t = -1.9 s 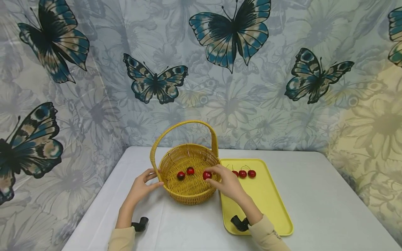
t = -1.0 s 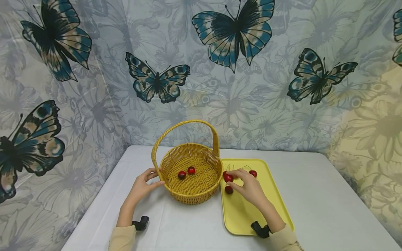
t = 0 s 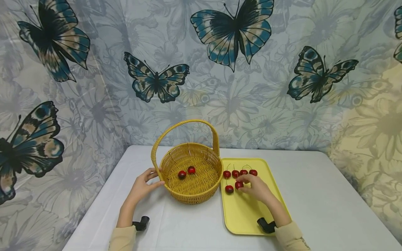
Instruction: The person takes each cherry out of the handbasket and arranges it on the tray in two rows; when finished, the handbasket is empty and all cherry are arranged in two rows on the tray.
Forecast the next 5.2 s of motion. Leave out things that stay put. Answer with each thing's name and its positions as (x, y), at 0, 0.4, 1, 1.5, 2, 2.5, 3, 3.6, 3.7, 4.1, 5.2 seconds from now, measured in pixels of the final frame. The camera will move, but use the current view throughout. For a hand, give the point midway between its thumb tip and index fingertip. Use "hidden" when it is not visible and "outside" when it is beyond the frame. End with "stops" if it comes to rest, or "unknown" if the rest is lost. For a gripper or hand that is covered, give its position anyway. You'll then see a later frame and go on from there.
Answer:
right hand: (244, 186) (244, 188) (244, 188) (244, 185) (238, 181) (226, 185) (216, 188) (207, 183) (204, 182) (196, 179) (189, 174)

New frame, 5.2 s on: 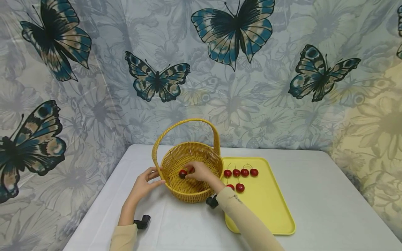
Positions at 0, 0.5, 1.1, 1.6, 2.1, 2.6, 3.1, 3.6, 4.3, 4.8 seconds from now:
dark red cherry: (183, 174) (183, 174) (183, 179) (183, 178) (182, 177) (185, 175) (193, 174) (204, 174) (219, 175) (230, 177)
right hand: (189, 173) (186, 177) (186, 181) (186, 180) (185, 179) (188, 177) (196, 175) (207, 175) (223, 177) (235, 179)

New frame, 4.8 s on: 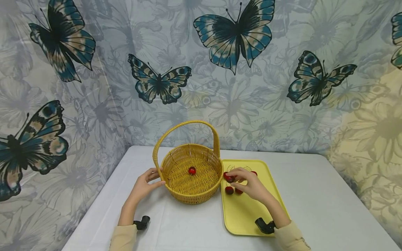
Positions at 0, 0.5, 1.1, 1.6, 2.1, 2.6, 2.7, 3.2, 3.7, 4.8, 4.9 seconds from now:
dark red cherry: (230, 178) (241, 180) (248, 185) (248, 187) stops
right hand: (234, 181) (246, 183) (252, 186) (253, 189) (253, 191) (253, 191) (253, 191) (252, 192) (253, 190) (241, 187) (239, 189)

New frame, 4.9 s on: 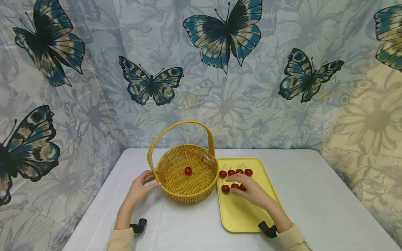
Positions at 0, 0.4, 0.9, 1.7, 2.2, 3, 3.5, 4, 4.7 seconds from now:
right hand: (234, 187) (223, 187) (213, 182) (202, 174) (198, 171) (193, 170) (193, 172) (192, 172) (191, 168)

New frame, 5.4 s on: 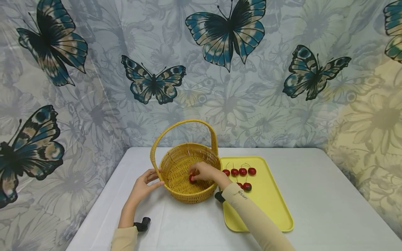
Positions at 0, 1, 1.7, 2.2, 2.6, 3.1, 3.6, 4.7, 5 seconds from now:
bright red cherry: (192, 178) (193, 171) (199, 169) (208, 169) (218, 170) (231, 171) (245, 173) (258, 184) (258, 185)
right hand: (195, 178) (197, 173) (203, 170) (212, 170) (222, 171) (236, 171) (249, 174) (262, 186) (262, 186)

